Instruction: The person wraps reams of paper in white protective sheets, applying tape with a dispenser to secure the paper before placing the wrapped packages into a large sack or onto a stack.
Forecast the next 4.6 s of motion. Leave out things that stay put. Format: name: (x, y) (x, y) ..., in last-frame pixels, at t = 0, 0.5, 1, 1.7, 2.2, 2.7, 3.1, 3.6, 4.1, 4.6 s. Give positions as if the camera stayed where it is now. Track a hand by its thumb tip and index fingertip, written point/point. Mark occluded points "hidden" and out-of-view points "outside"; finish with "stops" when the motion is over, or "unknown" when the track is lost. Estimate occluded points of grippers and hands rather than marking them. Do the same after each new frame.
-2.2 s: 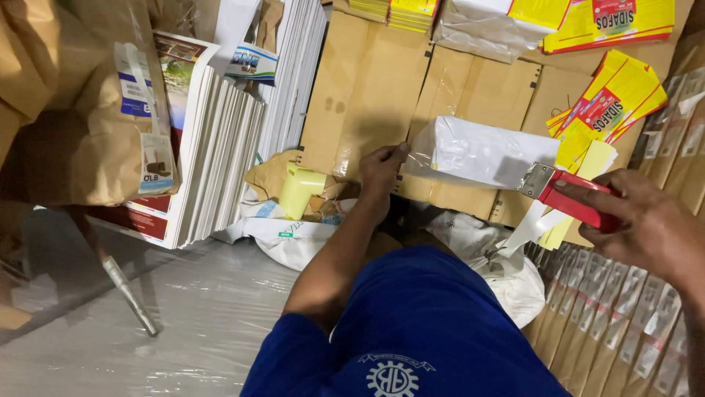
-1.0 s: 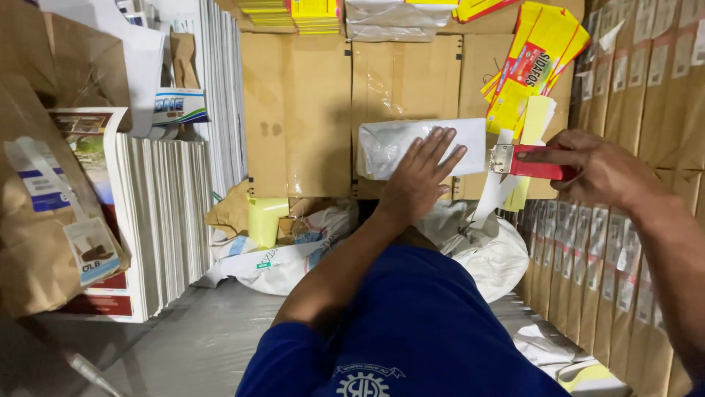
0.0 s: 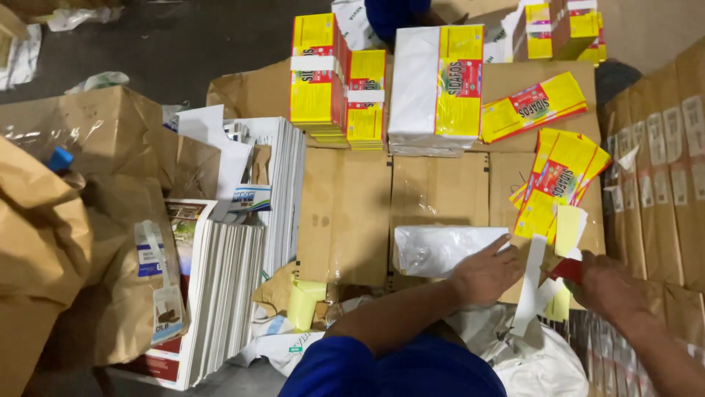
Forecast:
white wrapped paper package: (449, 250) (460, 264) (459, 285) (445, 246) (434, 225) stops
red tape dispenser: (566, 270) (543, 241) (534, 270) (530, 240) (530, 153) (511, 126) (499, 109) stops
yellow SIDAFOS sticker label: (553, 182) (553, 182) (553, 182) (553, 182) (553, 182) (553, 182) (553, 182) (545, 181) (576, 161) (421, 261)
left hand: (510, 279)/(518, 268) (397, 217)/(388, 212) (397, 248)/(415, 257) (405, 237)/(404, 220) (440, 187)/(433, 163) (467, 182)/(456, 166) (468, 181)/(455, 167) (453, 224)/(445, 193) (448, 218)/(442, 206) (409, 230)/(408, 226)
right hand: (573, 288)/(575, 264) (538, 244)/(533, 237) (531, 272)/(520, 271) (522, 251)/(515, 243) (532, 160)/(530, 162) unknown

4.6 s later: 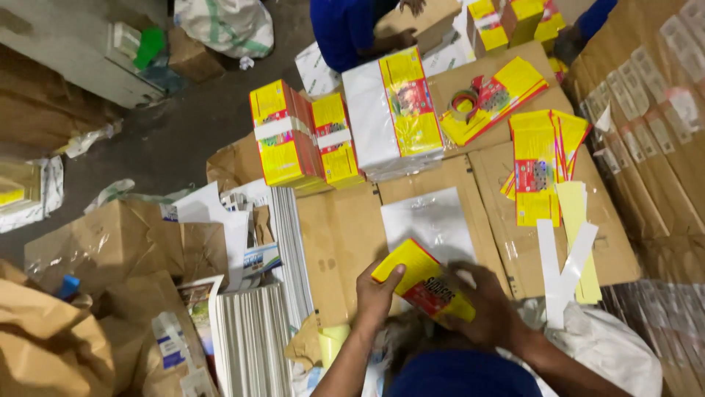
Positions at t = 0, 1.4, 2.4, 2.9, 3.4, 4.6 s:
yellow SIDAFOS sticker label: (425, 287) (424, 318) hidden hidden hidden (443, 285)
left hand: (398, 265)/(397, 259) (400, 337)/(399, 327) (412, 345)/(412, 338) (415, 345)/(412, 333) (411, 348)/(409, 337) (433, 312)/(430, 303)
right hand: (442, 316)/(445, 271) (417, 343)/(403, 328) (422, 346)/(418, 341) (425, 344)/(420, 337) (422, 347)/(421, 343) (444, 309)/(443, 303)

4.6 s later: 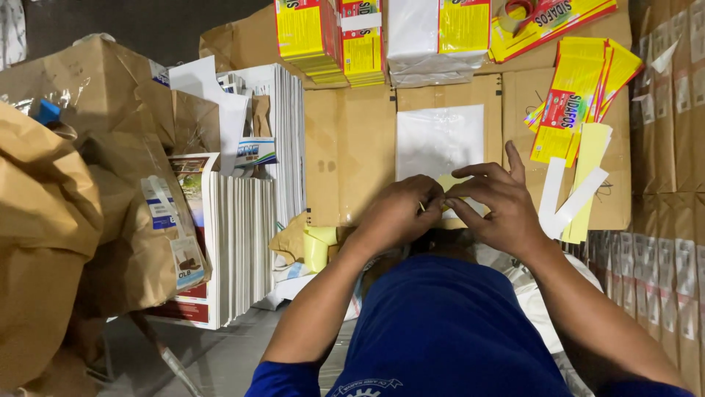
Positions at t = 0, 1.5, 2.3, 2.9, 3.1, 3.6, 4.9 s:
yellow SIDAFOS sticker label: (446, 193) (482, 218) (474, 211) (484, 183) (472, 175) (459, 161) (458, 160)
pale yellow sticker backing paper: hidden (374, 217) (346, 196) (353, 191) stops
left hand: (441, 204)/(438, 197) (322, 231)/(317, 236) (374, 205)/(373, 185) (437, 239)/(436, 232) (449, 237)/(449, 237) (440, 219)/(436, 220) (438, 213)/(433, 216)
right hand: (451, 203)/(453, 197) (558, 231)/(568, 237) (562, 232)/(558, 233) (507, 125)/(502, 124) (461, 117)/(457, 113) (452, 109)/(449, 105) (448, 113)/(446, 107)

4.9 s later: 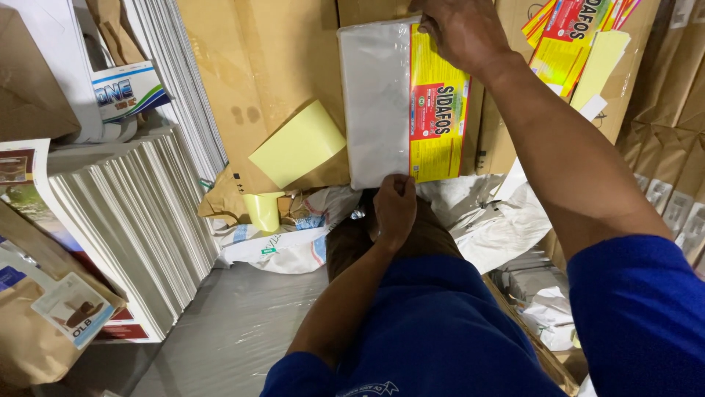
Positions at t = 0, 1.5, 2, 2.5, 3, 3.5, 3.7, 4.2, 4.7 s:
white wrapped paper package: (403, 101) (403, 101) (403, 101) (408, 109) (416, 140) outside outside outside hidden
yellow SIDAFOS sticker label: (438, 106) (432, 103) (437, 95) (438, 108) (450, 138) outside outside outside hidden
left hand: (412, 179)/(405, 181) (416, 177)/(406, 176) (430, 157)/(418, 118) (332, 116)/(331, 86) (345, 121)/(344, 99) outside outside outside outside

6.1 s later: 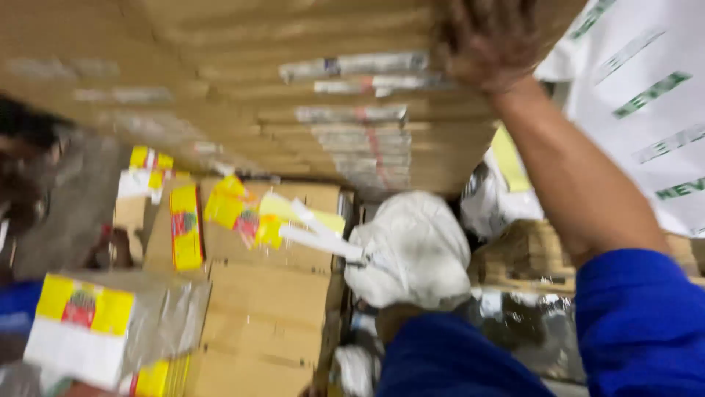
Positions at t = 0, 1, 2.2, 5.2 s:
white NEVIA wrapping sheet: (639, 110) (639, 110) (639, 110) outside
left hand: (318, 374)/(318, 368) (334, 320)/(332, 316) (321, 371)/(328, 368) outside
right hand: (443, 54)/(438, 14) (346, 213)/(331, 199) (425, 290)/(426, 285) outside

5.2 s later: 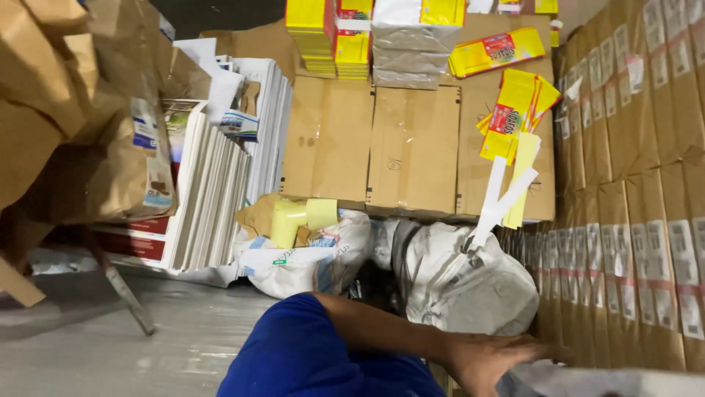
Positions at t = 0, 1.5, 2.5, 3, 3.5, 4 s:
white NEVIA wrapping sheet: (600, 383) (411, 174) (406, 174) (430, 167) (420, 164) (413, 158)
left hand: outside/(564, 360) (385, 246)/(385, 249) (334, 266)/(331, 266) (363, 217)/(363, 212) (352, 195)/(346, 186) (352, 139)/(350, 146)
right hand: (605, 374)/(617, 352) (490, 334)/(499, 314) (494, 373)/(510, 350) (450, 208)/(461, 190) (430, 187)/(440, 167) (431, 181)/(442, 163)

